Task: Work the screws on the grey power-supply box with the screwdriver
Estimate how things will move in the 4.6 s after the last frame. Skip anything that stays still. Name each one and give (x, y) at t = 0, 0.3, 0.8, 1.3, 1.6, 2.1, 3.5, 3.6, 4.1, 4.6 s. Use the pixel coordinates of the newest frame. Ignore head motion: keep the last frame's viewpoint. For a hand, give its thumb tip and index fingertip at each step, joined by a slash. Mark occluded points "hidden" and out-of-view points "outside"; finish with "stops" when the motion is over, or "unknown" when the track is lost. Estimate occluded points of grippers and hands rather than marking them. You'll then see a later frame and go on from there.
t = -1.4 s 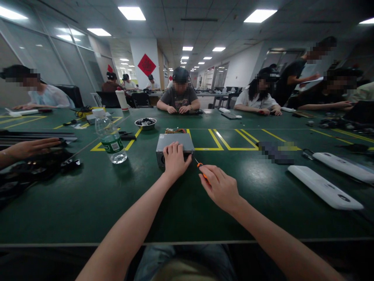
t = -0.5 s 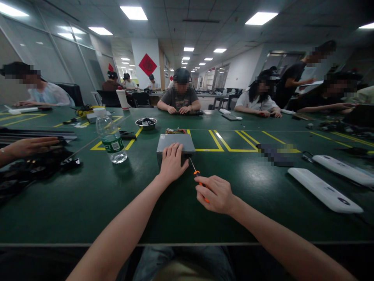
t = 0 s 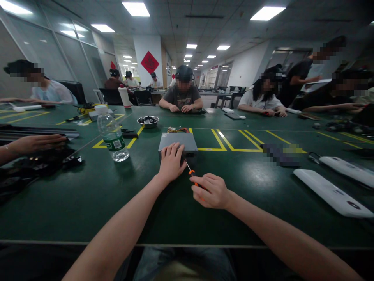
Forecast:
orange and black screwdriver: (194, 177) (195, 176) (194, 174) (198, 171) (201, 167) (193, 174) stops
right hand: (195, 191)/(193, 190) (196, 189)/(193, 187) (195, 186)/(192, 186) (198, 178)/(198, 175) (202, 173)/(203, 168) (195, 188)/(189, 181) (198, 181)/(194, 177) (198, 183)/(191, 177) stops

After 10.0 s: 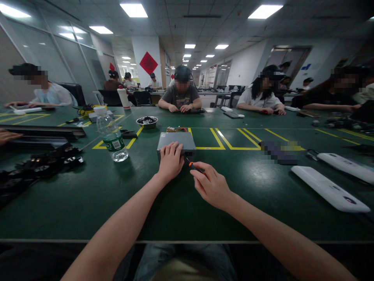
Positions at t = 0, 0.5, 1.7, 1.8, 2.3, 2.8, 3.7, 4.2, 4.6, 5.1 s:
orange and black screwdriver: (195, 168) (194, 169) (188, 175) (187, 174) (187, 174) (188, 174) (190, 174) (192, 175) (189, 175) (192, 175)
right hand: (197, 180)/(191, 172) (196, 181)/(190, 174) (186, 192)/(184, 187) (186, 194)/(183, 185) (187, 194)/(183, 182) (186, 194)/(183, 183) (185, 192)/(188, 181) (189, 183)/(188, 180) (189, 188)/(184, 179) (189, 185)/(193, 184)

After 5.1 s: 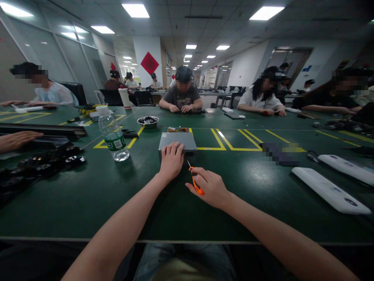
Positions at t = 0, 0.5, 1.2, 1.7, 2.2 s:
orange and black screwdriver: (193, 175) (203, 174) (207, 172) stops
right hand: (190, 185)/(194, 184) (202, 179)/(202, 179) (206, 177)/(206, 177) (205, 176)/(204, 175) (205, 173)/(206, 176)

